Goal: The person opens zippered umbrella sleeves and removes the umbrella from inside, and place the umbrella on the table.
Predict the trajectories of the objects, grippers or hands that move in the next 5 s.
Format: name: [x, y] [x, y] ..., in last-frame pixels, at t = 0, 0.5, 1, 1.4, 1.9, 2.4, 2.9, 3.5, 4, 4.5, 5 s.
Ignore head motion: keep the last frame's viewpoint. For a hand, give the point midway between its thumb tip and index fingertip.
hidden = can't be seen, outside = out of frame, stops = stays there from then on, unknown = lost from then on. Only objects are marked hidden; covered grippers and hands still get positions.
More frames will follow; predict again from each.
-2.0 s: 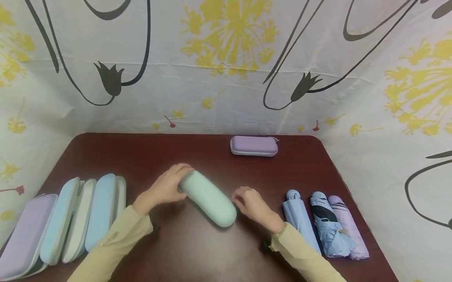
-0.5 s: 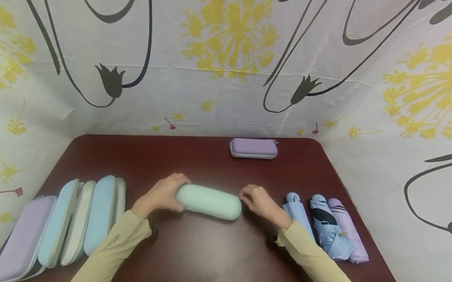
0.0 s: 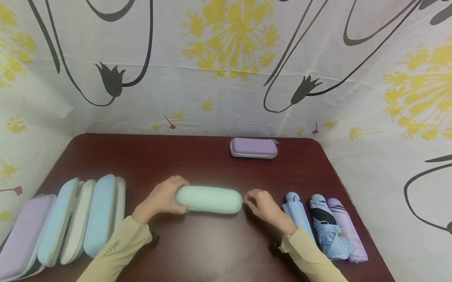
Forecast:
left hand: [192, 197] [192, 201] [192, 202] [191, 202] [192, 202] [192, 202] [192, 203] [191, 192] [199, 177] [209, 172] [208, 183]
right hand: [250, 202] [249, 206] [240, 213] [229, 215] [224, 216] [212, 218] [217, 204] [238, 205] [226, 224] [219, 229] [219, 221]

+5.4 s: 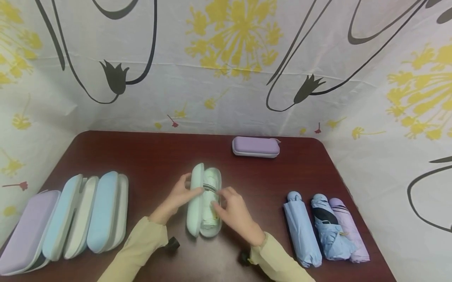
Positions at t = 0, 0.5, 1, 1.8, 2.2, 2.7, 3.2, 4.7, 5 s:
mint green zippered case: [203, 201] [203, 201] [204, 201] [204, 201] [184, 203] [150, 208] [143, 209] [137, 209] [136, 208]
mint green folded umbrella: [210, 200] [213, 200] [215, 200] [218, 196] [236, 202] [274, 221] [287, 226] [300, 229] [299, 229]
plain light blue folded umbrella: [302, 228] [302, 228] [302, 228] [302, 228] [302, 228] [302, 228] [313, 229] [325, 231] [324, 231]
blue and black folded umbrella: [331, 227] [331, 227] [331, 227] [331, 227] [331, 227] [331, 227] [331, 227] [342, 228] [343, 227]
lilac folded umbrella with black stripes: [350, 229] [350, 229] [350, 229] [350, 229] [350, 229] [350, 229] [350, 229] [361, 229] [360, 228]
left hand: [201, 181] [199, 184] [202, 185] [202, 185] [181, 186] [152, 189] [146, 190] [139, 193] [139, 191]
right hand: [219, 198] [214, 196] [217, 192] [222, 191] [239, 198] [278, 215] [291, 221] [303, 223] [301, 220]

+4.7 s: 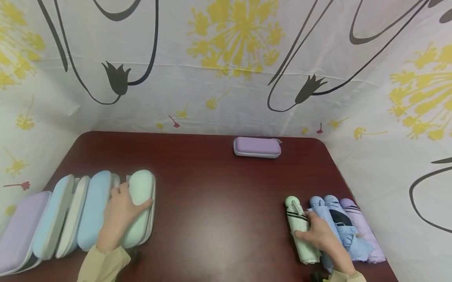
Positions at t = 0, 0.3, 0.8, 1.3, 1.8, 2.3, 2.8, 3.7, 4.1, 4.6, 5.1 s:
small purple zippered case: [257, 147] [257, 147] [257, 147] [257, 147] [257, 147] [257, 146] [256, 147] [232, 168] [219, 182] [211, 197] [210, 197]
left hand: [141, 193] [141, 192] [169, 176] [215, 156] [228, 148] [239, 146] [240, 146] [213, 169] [198, 186] [189, 200] [193, 195]
right hand: [304, 224] [303, 220] [293, 196] [287, 171] [286, 155] [281, 150] [279, 151] [257, 171] [245, 185] [240, 199] [239, 187]

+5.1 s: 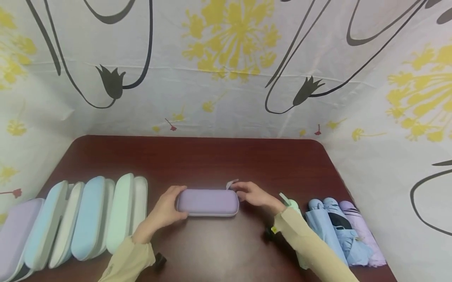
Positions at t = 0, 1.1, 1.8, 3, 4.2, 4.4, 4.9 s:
small purple zippered case: [208, 202] [208, 201] [207, 198] [209, 197] [216, 200] stops
left hand: [190, 200] [191, 203] [192, 207] [206, 214] [210, 183] [208, 183] [206, 185]
right hand: [237, 191] [240, 189] [243, 198] [225, 217] [238, 200] [239, 200] [245, 203]

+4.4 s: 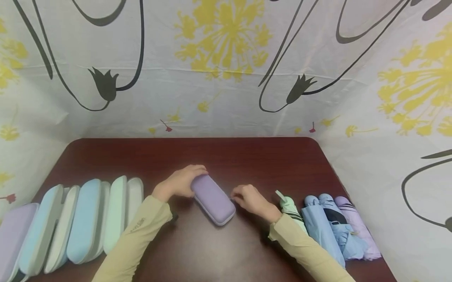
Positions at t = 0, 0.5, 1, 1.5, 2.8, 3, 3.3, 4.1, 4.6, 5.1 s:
small purple zippered case: [213, 200] [212, 198] [212, 195] [212, 196] [209, 198] [208, 198] [208, 197] [208, 203] [205, 203] [200, 204]
left hand: [205, 183] [202, 185] [199, 191] [199, 198] [194, 203] [193, 203] [189, 198] [211, 185] [210, 195] [195, 201]
right hand: [236, 199] [242, 201] [247, 205] [245, 206] [212, 218] [218, 203] [230, 185] [226, 215] [225, 202] [216, 191]

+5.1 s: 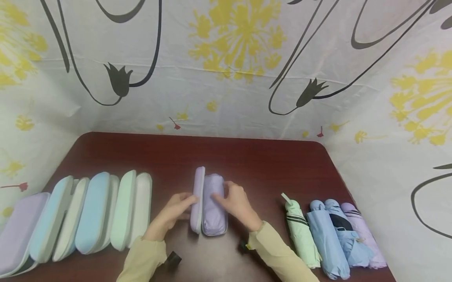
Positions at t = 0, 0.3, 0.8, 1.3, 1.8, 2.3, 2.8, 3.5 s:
small purple zippered case: [206, 202] [203, 203] [202, 203] [203, 203] [202, 203] [198, 204] [176, 208] [173, 207]
plain purple folded umbrella: [214, 204] [213, 204] [213, 203] [214, 204] [213, 203] [216, 200] [256, 216] [268, 224]
left hand: [201, 199] [199, 201] [198, 201] [200, 202] [198, 201] [193, 202] [175, 206] [171, 198]
right hand: [222, 191] [216, 192] [214, 188] [213, 191] [212, 189] [221, 188] [260, 202] [272, 210]

